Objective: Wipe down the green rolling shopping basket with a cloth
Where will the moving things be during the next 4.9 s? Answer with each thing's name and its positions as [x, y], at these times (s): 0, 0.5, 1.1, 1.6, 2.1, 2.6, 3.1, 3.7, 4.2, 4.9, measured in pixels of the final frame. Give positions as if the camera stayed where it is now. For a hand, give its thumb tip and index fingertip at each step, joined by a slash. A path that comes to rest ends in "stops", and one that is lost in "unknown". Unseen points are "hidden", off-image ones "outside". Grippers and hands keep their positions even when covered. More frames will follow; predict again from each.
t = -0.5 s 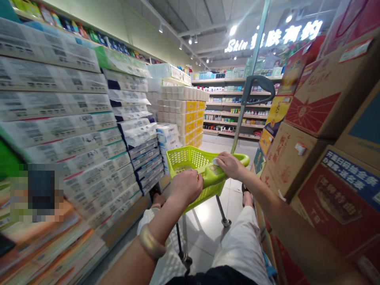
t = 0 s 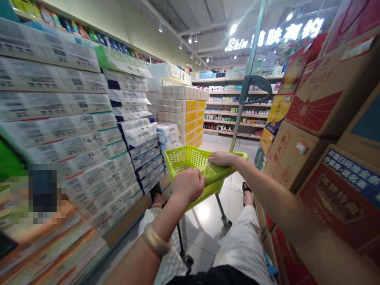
white wiping cloth: [211, 160] [201, 171] [208, 172] [209, 172] [213, 167] [216, 163] [216, 160] [216, 158] [217, 162] [220, 162]
right hand: [207, 159]/[211, 166] [201, 170]/[199, 175] [211, 175]/[204, 170] [211, 175]/[205, 169] [216, 171]/[210, 165] [219, 163]/[214, 160] [217, 159]/[213, 159] [217, 156]/[215, 161] [218, 161]/[214, 161] [223, 161]/[218, 160]

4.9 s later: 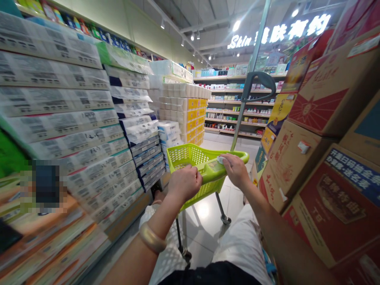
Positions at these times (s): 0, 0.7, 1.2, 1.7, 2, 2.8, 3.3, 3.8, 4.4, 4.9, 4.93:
green rolling shopping basket: [201, 167] [200, 169] [196, 172] [189, 171] [188, 173] [189, 175] [190, 174] [190, 173] [192, 175] [194, 178] [194, 179]
white wiping cloth: [221, 160] [235, 157] [228, 165] [219, 172] [220, 175] [228, 179] [228, 185] [221, 184] [224, 172] [213, 155] [212, 159]
left hand: [198, 173]/[195, 177] [198, 173]/[195, 177] [174, 173]/[169, 182] [184, 176]/[189, 171] [203, 178]/[201, 181] [198, 184]/[197, 187] [195, 181]/[200, 184] [163, 163]/[167, 161] [160, 162]/[164, 160] [189, 157]/[191, 143] [191, 157]/[193, 143]
right hand: [224, 159]/[219, 158] [237, 155]/[232, 158] [232, 165]/[227, 166] [222, 171]/[218, 174] [226, 175]/[217, 175] [231, 186]/[228, 174] [208, 194]/[201, 181] [200, 196]/[191, 184] [226, 174]/[222, 166] [225, 143]/[210, 147] [223, 149]/[209, 151]

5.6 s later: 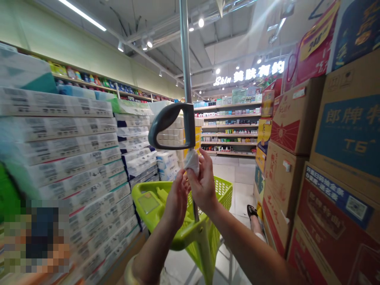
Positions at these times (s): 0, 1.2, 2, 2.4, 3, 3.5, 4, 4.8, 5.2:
green rolling shopping basket: [191, 212] [182, 213] [183, 217] [189, 209] [189, 209] [191, 211] stops
white wiping cloth: [192, 162] [156, 125] [193, 156] [196, 196] [212, 197] [201, 209] [200, 214] [203, 216] [197, 213]
left hand: [184, 173]/[191, 164] [149, 146]/[156, 129] [164, 147]/[170, 137] [193, 194]/[187, 178] [194, 211]/[199, 193] [192, 213]/[195, 195] [194, 212]/[194, 195] [193, 214]/[194, 211] [192, 214]/[194, 211]
right hand: [189, 171]/[199, 151] [150, 148]/[121, 137] [194, 153]/[190, 153] [192, 206]/[188, 196] [211, 202]/[212, 193] [202, 210]/[197, 213] [197, 218]/[198, 211] [193, 228]/[190, 227] [202, 226]/[196, 208]

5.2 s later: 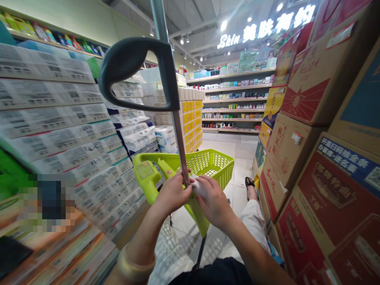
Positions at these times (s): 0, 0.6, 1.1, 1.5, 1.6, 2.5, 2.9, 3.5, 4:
white wiping cloth: [196, 184] [200, 182] [200, 181] [200, 182] [203, 181] [203, 179] [197, 182] [203, 182] [209, 187]
left hand: [191, 185]/[193, 183] [189, 183]/[192, 175] [188, 181]/[191, 174] [189, 181]/[191, 176] [188, 181]/[190, 175] stops
right hand: [200, 195]/[195, 180] [208, 184]/[197, 180] [204, 185]/[198, 178] [203, 187]/[197, 181] [206, 186]/[200, 180] [205, 182]/[199, 182] [199, 183]/[194, 185] [205, 187]/[200, 178] [210, 191]/[208, 183]

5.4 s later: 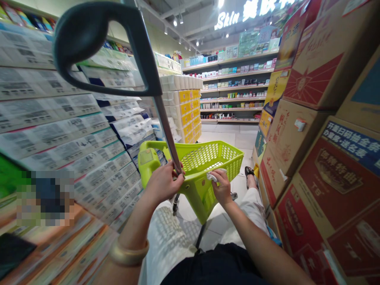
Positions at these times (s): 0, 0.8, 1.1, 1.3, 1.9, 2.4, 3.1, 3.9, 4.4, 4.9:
white wiping cloth: [212, 177] [211, 179] [205, 182] [218, 177] [223, 176] [203, 183] [215, 172] [202, 186] [208, 186] [214, 182]
left hand: [182, 175]/[182, 170] [175, 175]/[176, 174] [171, 175]/[172, 174] [169, 175]/[170, 174] [170, 175]/[170, 174] [168, 174]/[168, 172] [187, 188]/[189, 174] [186, 193]/[189, 178] stops
right hand: [213, 178]/[209, 173] [212, 182]/[206, 175] [208, 185]/[202, 179] [220, 180]/[215, 174] [224, 178]/[219, 173] [205, 186]/[199, 180] [214, 177]/[208, 169] [203, 188]/[199, 183] [207, 189]/[201, 187] [213, 185]/[208, 182]

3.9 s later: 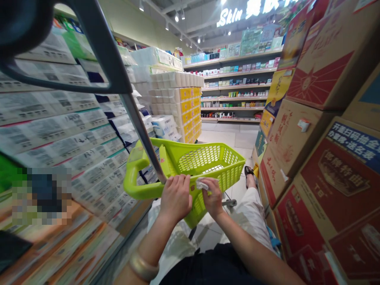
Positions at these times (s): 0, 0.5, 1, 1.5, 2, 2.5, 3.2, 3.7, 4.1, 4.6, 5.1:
white wiping cloth: [202, 185] [209, 185] [215, 181] [211, 184] [203, 185] [213, 175] [194, 183] [195, 181] [193, 182] stops
right hand: [204, 187]/[199, 182] [208, 189]/[202, 186] [214, 184]/[209, 181] [209, 188]/[204, 185] [203, 187]/[197, 185] [215, 181]/[210, 174] [194, 188]/[189, 178] [194, 183]/[191, 179] [191, 182]/[188, 180] [190, 181]/[188, 182] [192, 179]/[190, 180]

